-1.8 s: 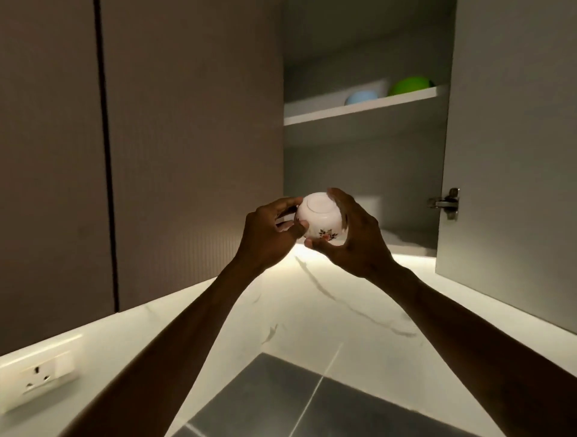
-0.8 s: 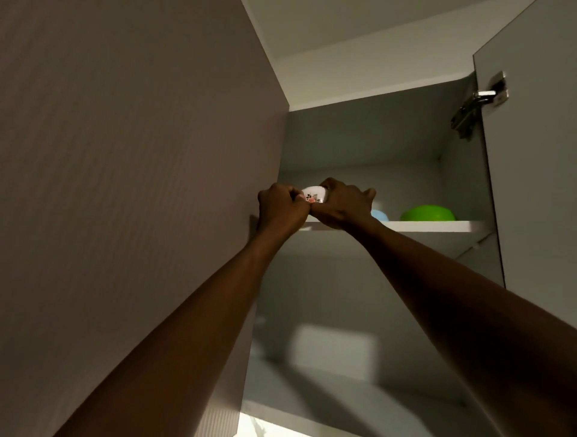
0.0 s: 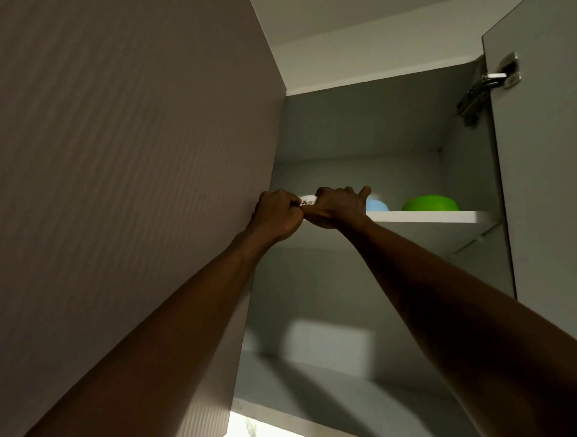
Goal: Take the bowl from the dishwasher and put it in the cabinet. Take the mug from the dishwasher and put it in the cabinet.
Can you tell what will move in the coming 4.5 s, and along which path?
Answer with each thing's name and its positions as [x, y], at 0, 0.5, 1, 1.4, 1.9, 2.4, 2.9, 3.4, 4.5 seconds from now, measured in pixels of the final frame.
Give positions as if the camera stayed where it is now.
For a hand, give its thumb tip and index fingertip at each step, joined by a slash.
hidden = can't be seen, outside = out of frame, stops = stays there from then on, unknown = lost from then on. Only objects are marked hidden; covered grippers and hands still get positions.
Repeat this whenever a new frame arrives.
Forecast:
left hand: [292, 210]/[300, 204] [293, 221]/[299, 212] [298, 264]/[295, 237] [297, 362]/[285, 322] outside unknown
right hand: [295, 203]/[321, 202] [294, 207]/[322, 193] [324, 265]/[336, 240] [344, 374]/[354, 333] outside unknown

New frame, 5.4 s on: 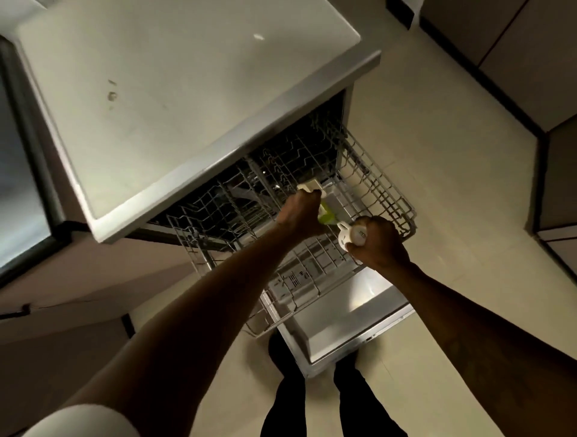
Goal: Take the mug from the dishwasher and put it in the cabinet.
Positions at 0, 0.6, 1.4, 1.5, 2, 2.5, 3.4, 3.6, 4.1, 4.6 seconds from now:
small green square bowl: [325, 214] [132, 308] outside outside outside hidden hidden hidden hidden hidden
white mug with blue print: [353, 237] [232, 281] outside outside outside hidden hidden hidden hidden hidden
left hand: [320, 228]/[317, 201] [126, 341]/[112, 302] outside outside outside unknown
right hand: [346, 248]/[356, 228] [226, 304]/[234, 256] outside outside outside unknown

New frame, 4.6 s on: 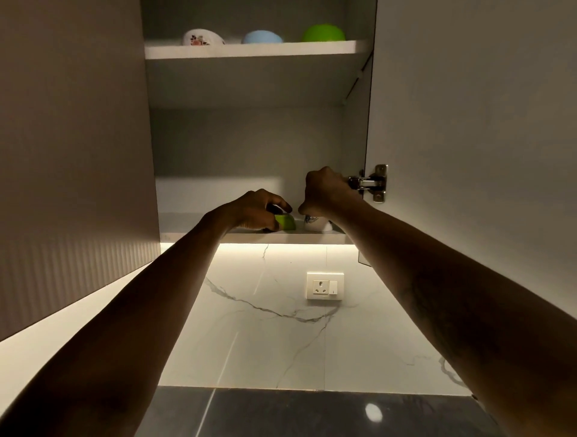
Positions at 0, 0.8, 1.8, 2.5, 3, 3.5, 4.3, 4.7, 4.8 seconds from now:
left hand: [277, 230]/[290, 212] [285, 223]/[283, 200] outside/[341, 393] unknown
right hand: [304, 206]/[310, 192] [287, 213]/[294, 196] outside/[410, 384] unknown

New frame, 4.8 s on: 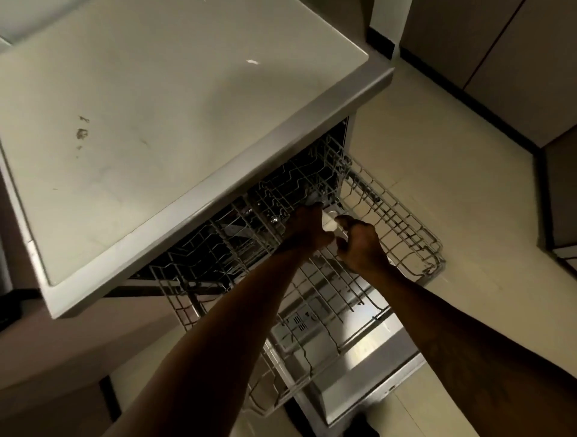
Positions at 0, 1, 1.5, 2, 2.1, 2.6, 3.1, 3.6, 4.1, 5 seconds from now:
small cream square bowl: [330, 223] outside outside hidden hidden hidden hidden hidden hidden hidden
left hand: [333, 235]/[321, 204] outside outside unknown
right hand: [339, 243]/[336, 226] outside outside unknown

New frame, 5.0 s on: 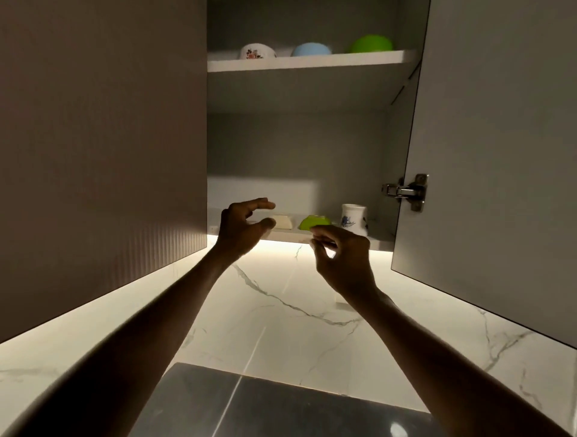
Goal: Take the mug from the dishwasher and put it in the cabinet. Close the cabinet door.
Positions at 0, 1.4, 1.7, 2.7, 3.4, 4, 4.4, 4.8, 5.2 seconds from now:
brown ribbed cabinet door with grey back: [498, 153] [498, 153] [498, 153] [528, 45] [375, 74] [326, 92] [318, 108] [316, 113] [317, 120]

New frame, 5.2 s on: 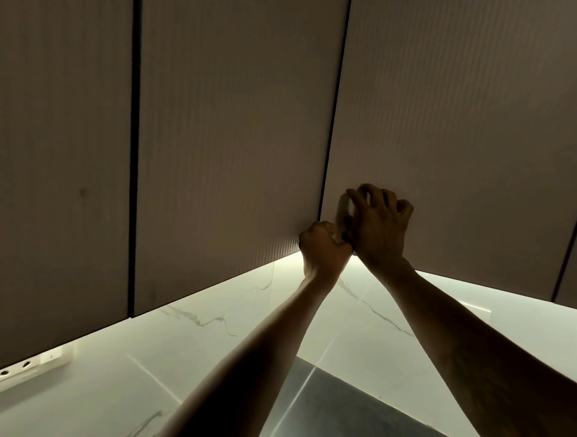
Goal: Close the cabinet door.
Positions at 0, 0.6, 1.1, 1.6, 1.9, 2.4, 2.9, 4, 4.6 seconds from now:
brown ribbed cabinet door with grey back: [455, 135] [461, 131] [499, 116] stops
left hand: [342, 243]/[340, 247] [351, 241]/[351, 245] [325, 244]/[308, 226] [267, 301]/[233, 263] unknown
right hand: [349, 217]/[357, 195] [356, 225]/[363, 207] [335, 238]/[344, 213] [291, 315]/[310, 261] unknown

